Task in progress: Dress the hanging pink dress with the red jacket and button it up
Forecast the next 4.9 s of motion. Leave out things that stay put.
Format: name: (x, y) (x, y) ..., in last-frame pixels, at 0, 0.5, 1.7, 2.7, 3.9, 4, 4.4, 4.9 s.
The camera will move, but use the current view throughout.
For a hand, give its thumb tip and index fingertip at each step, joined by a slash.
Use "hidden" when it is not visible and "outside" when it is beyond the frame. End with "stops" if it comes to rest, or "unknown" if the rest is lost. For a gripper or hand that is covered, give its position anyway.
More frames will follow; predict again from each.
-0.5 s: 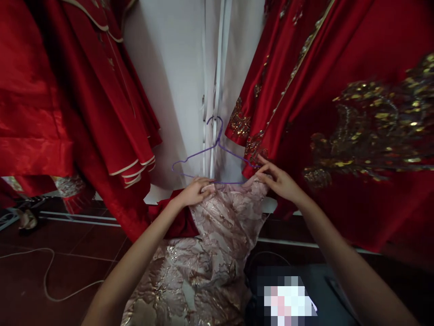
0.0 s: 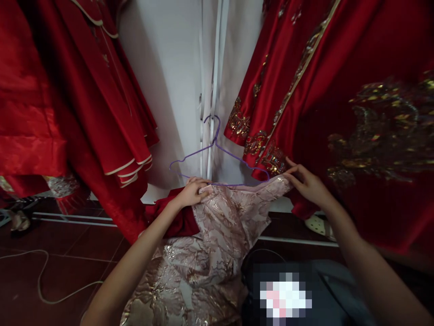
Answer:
red jacket: (175, 219) (175, 219) (175, 219) (175, 219) (189, 207) (190, 208) (188, 204) (188, 204)
pink brocade dress: (205, 254) (214, 260) (209, 256) (209, 255) (219, 269) (219, 271) (206, 266) (206, 266)
purple hanger: (214, 145) (223, 147) (224, 146) (224, 146) (221, 147) stops
left hand: (212, 192)/(214, 191) (226, 202)/(228, 199) (173, 183)/(173, 185) (171, 173)/(172, 174) (198, 152)/(196, 154) (200, 153)/(197, 156) (194, 154)/(191, 162) (191, 157)/(192, 161)
right hand: (286, 177)/(287, 177) (267, 165)/(264, 162) (263, 165)/(266, 171) (264, 164)/(266, 172) (257, 177)/(264, 189) (258, 173)/(263, 186) (226, 182)/(226, 186) (216, 179)/(207, 181)

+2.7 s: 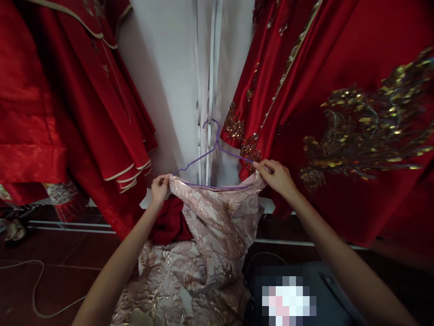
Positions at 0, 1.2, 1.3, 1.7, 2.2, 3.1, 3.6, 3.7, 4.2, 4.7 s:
red jacket: (171, 223) (181, 207) (182, 207) (181, 205) (181, 205) (190, 191) (192, 190) (192, 189) (200, 187) (209, 178)
pink brocade dress: (202, 252) (210, 262) (210, 263) (198, 262) stops
left hand: (168, 176)/(169, 177) (193, 155)/(191, 157) (195, 155)/(192, 158) (189, 157)/(187, 165) (186, 159)/(187, 163) (187, 162)/(187, 168) (189, 165)/(188, 171) (190, 166)/(188, 171) (195, 175)/(193, 174) (186, 184)/(184, 179)
right hand: (256, 165)/(258, 172) (249, 177)/(256, 188) (249, 174)/(255, 186) (221, 183)/(221, 187) (210, 181)/(202, 183) (220, 165)/(216, 160) (267, 160)/(262, 156) (273, 165)/(270, 161) (237, 178)/(244, 178) (226, 190)/(228, 188)

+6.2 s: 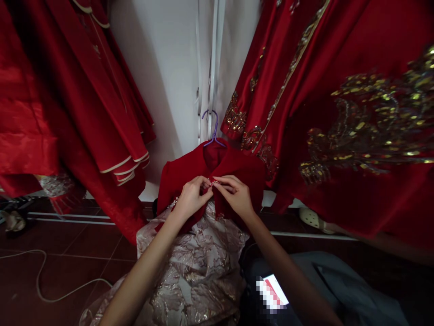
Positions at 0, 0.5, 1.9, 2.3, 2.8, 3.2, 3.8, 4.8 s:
red jacket: (212, 177) (212, 179) (212, 180) (212, 180) (211, 182) (213, 184) stops
left hand: (212, 190)/(213, 188) (211, 190)/(212, 190) (213, 189)/(213, 188) (215, 188)/(216, 187) (193, 217)/(198, 194) (179, 226)/(184, 210) (217, 226)/(220, 217) (191, 201)/(185, 193)
right hand: (218, 187)/(215, 179) (217, 188)/(216, 174) (218, 187)/(213, 166) (217, 185)/(213, 167) (226, 214)/(227, 206) (261, 202)/(260, 201) (224, 225)/(224, 219) (195, 203)/(198, 194)

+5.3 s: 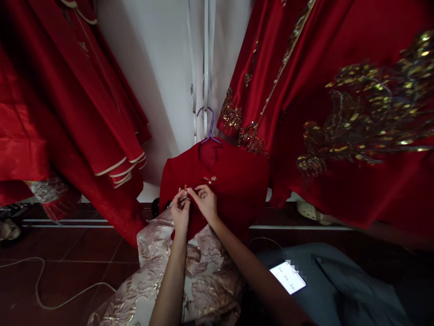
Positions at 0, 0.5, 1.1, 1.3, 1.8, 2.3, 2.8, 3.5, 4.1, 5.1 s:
left hand: (189, 200)/(186, 193) (189, 198)/(185, 191) (189, 197)/(187, 193) (189, 196)/(188, 193) (199, 209)/(198, 203) (206, 217)/(207, 210) (206, 211)/(207, 209) (204, 213)/(203, 211) stops
right hand: (191, 192)/(196, 191) (191, 192)/(194, 191) (194, 192)/(195, 191) (195, 191)/(195, 190) (206, 218)/(207, 210) (214, 215)/(218, 214) (215, 200)/(215, 199) (208, 204)/(206, 204) (209, 207)/(207, 206) (210, 209)/(207, 205)

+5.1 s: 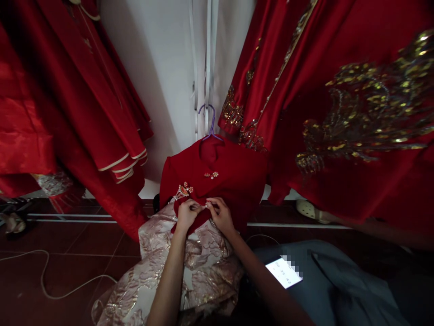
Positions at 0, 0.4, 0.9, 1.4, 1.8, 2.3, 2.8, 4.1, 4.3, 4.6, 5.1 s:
red jacket: (213, 180) (214, 179) (214, 180) (213, 180) (213, 182) (213, 183) (211, 183) (220, 187) (217, 175) (202, 168) (169, 204)
pink brocade dress: (193, 264) (193, 264) (193, 264) (193, 264) (193, 264) (193, 264) (193, 264) (193, 264) (193, 264) (193, 264) (203, 239)
left hand: (206, 207)/(202, 209) (204, 211)/(201, 208) (206, 211)/(201, 209) (207, 210)/(201, 212) (201, 202)/(198, 200) (189, 190)/(190, 189) (195, 186)/(199, 189) (206, 172)/(207, 169) (180, 164)/(178, 148) (162, 160)/(162, 156) (170, 180)/(170, 174)
right hand: (210, 205)/(207, 200) (213, 210)/(211, 200) (221, 198)/(219, 196) (211, 208)/(209, 205) (211, 208)/(209, 206) (212, 215)/(209, 214) (214, 218)/(211, 217) (209, 153)/(219, 148) (217, 162)/(237, 155) (241, 162)/(248, 166) (255, 161)/(251, 160)

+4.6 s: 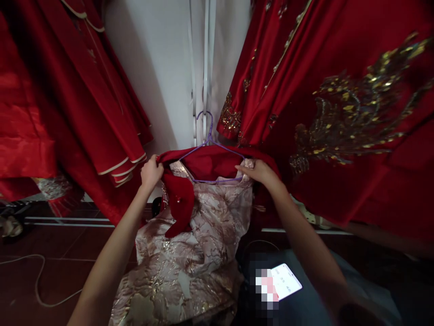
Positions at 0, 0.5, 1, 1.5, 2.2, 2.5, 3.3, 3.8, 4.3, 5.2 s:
red jacket: (197, 172) (164, 208) stops
left hand: (160, 164)/(160, 160) (167, 184)/(168, 178) (173, 160)/(176, 161) (166, 162)/(169, 165) (206, 181)/(208, 186) (206, 186)/(210, 189) (205, 184)/(207, 189) (165, 180)/(166, 180) (163, 178)/(164, 179) (160, 175)/(160, 174)
right hand: (238, 166)/(244, 170) (251, 165)/(247, 164) (248, 160)/(245, 161) (257, 159)/(255, 161) (254, 174)/(252, 173) (280, 167)/(278, 166) (246, 158)/(245, 159) (247, 154)/(248, 156) stops

